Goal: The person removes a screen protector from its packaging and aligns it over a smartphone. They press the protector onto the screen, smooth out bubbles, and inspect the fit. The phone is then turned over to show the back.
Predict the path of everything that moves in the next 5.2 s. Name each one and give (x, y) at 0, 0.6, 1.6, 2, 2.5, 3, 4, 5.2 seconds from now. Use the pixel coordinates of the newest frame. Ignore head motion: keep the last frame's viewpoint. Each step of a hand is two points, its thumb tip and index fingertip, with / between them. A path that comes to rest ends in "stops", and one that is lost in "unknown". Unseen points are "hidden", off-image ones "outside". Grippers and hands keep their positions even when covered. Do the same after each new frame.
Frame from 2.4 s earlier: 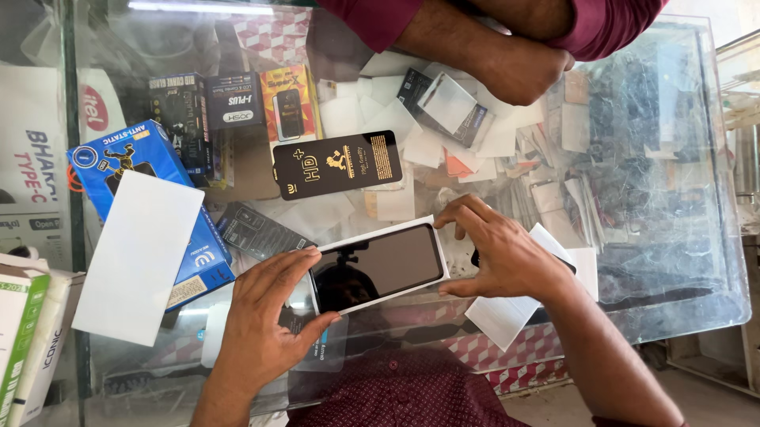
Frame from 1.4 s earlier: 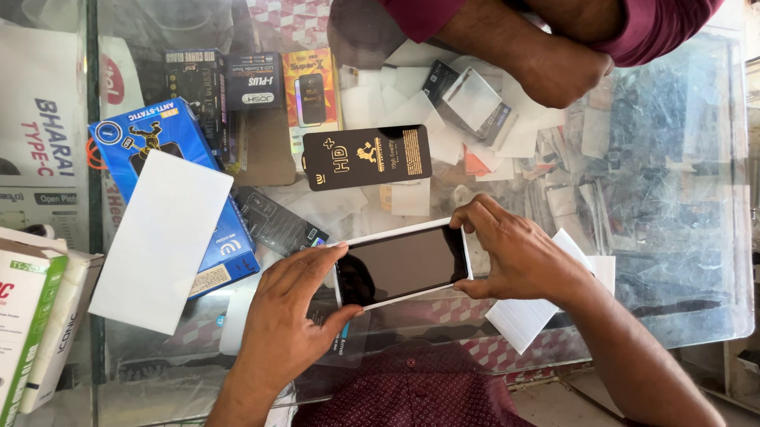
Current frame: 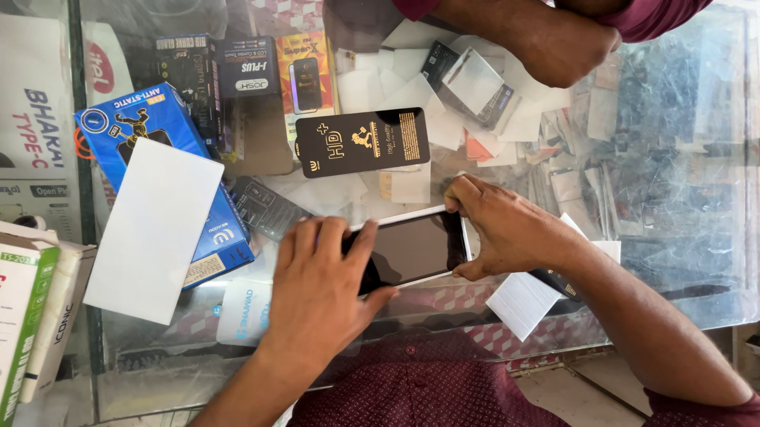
left hand: (391, 294)/(370, 221) (411, 287)/(405, 219) (411, 291)/(404, 214) (409, 291)/(413, 216) stops

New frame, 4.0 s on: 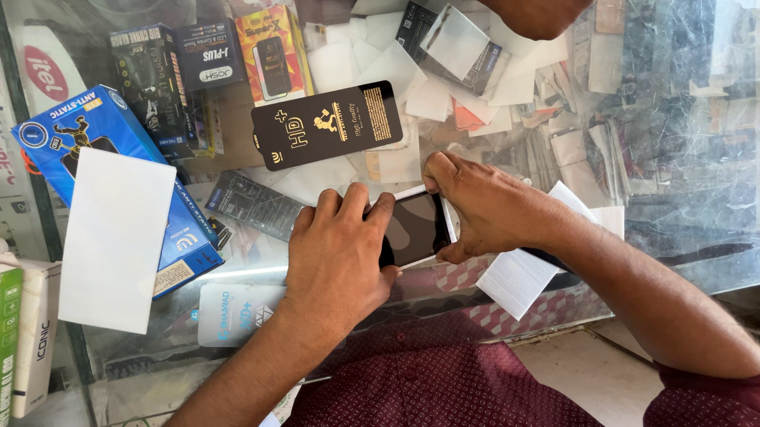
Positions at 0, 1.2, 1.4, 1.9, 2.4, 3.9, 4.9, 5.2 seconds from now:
left hand: (388, 278)/(386, 197) (391, 278)/(386, 196) (390, 279)/(387, 195) (390, 279)/(386, 197) (390, 279)/(386, 196) (390, 282)/(386, 199) (392, 281)/(377, 207) (390, 286)/(373, 210)

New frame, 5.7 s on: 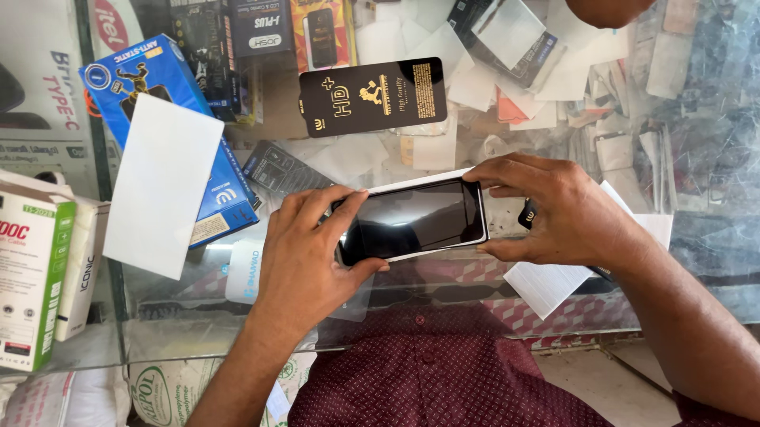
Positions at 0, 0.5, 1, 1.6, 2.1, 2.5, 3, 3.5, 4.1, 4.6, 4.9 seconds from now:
left hand: (386, 273)/(362, 196) (383, 274)/(361, 197) (385, 275)/(361, 199) (385, 274)/(361, 198) (388, 275)/(363, 195) (327, 243)/(323, 206) (339, 251)/(328, 213) (341, 250)/(328, 214) stops

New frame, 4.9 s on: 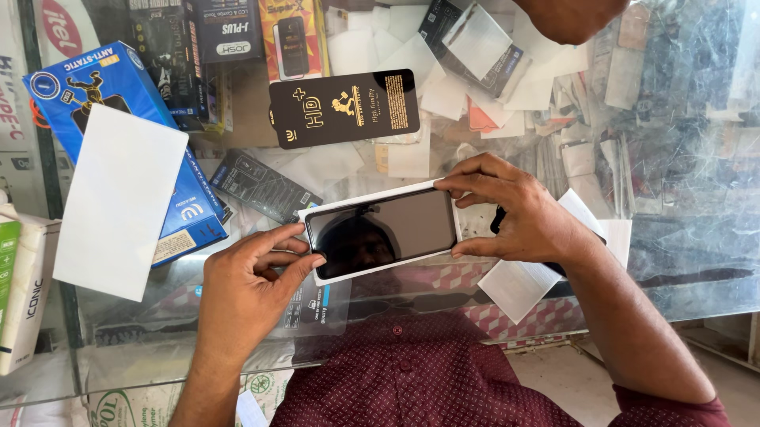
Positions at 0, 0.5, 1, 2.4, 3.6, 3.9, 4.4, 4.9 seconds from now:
left hand: (317, 260)/(302, 227) (317, 261)/(302, 228) (316, 261)/(302, 228) (344, 308)/(306, 211) (342, 293)/(309, 209) stops
right hand: (451, 261)/(436, 185) (450, 253)/(435, 184) (450, 257)/(435, 182) (492, 258)/(490, 221) (404, 267)/(381, 237) (450, 235)/(434, 219) (475, 231)/(451, 211) (505, 212)/(499, 202)

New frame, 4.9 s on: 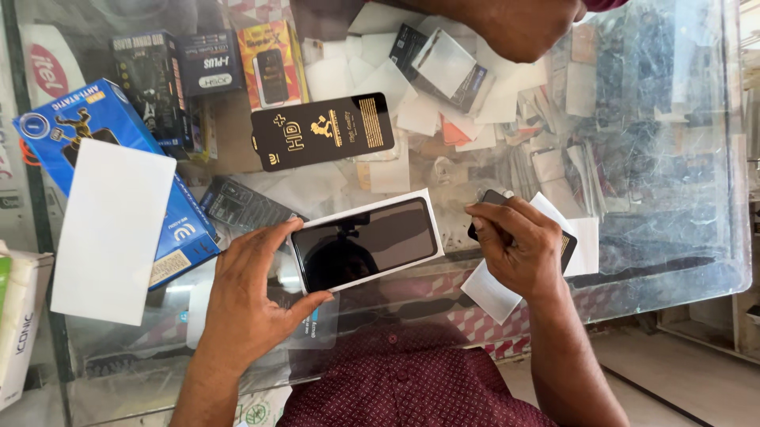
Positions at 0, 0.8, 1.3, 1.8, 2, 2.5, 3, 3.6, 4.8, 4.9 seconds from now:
white phone box: (366, 243) (366, 243) (366, 243) (366, 243) (366, 243) (366, 243) (366, 243) (366, 243) (364, 255) (358, 256)
left hand: (331, 300)/(294, 225) (328, 302)/(295, 224) (329, 303)/(306, 248) (328, 296)/(306, 248) (325, 294)/(304, 248) (329, 301)/(310, 256) (332, 302)/(315, 257) (332, 302)/(314, 256) (320, 305)/(305, 247) (307, 297)/(302, 233)
right hand: (479, 216)/(473, 207) (445, 263)/(446, 205) (426, 274)/(426, 200) (428, 268)/(425, 194) (424, 266)/(427, 194) (427, 267)/(424, 198) (430, 266)/(430, 198) (429, 267)/(430, 197) (439, 277)/(417, 194) (426, 284)/(410, 201)

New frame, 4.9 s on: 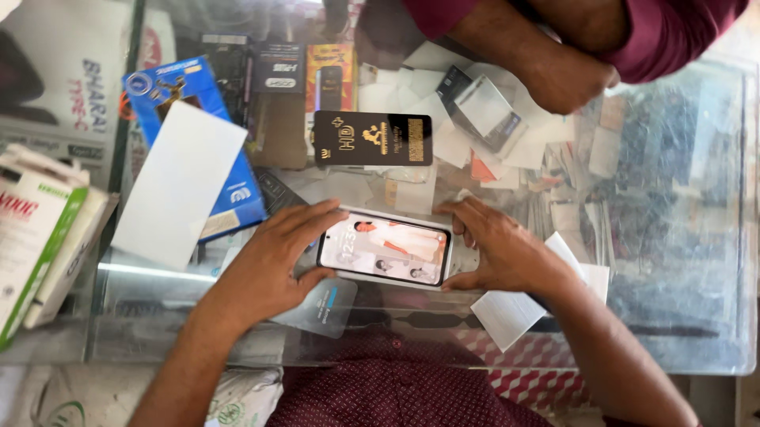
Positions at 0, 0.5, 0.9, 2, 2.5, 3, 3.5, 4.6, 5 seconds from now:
smartphone: (385, 249) (365, 262) (371, 260) (382, 247) (377, 246) (376, 246) (374, 250) (382, 254) (387, 254)
white phone box: (385, 249) (366, 265) (371, 262) (384, 248) (378, 249) (376, 249) (374, 251) (382, 256) (386, 257)
left hand: (334, 275)/(342, 215) (314, 232)/(341, 194) (314, 237)/(341, 197) (344, 265)/(338, 204) (344, 265)/(333, 198) (344, 267)/(328, 195) (343, 267)/(330, 196) (344, 270)/(357, 201) (332, 262)/(348, 200)
right hand: (443, 288)/(438, 210) (405, 327)/(417, 287) (410, 326)/(423, 286) (422, 312)/(430, 224) (381, 288)/(407, 218) (382, 293)/(414, 210) (414, 315)/(454, 233) (400, 317)/(425, 254) (409, 315)/(445, 255)

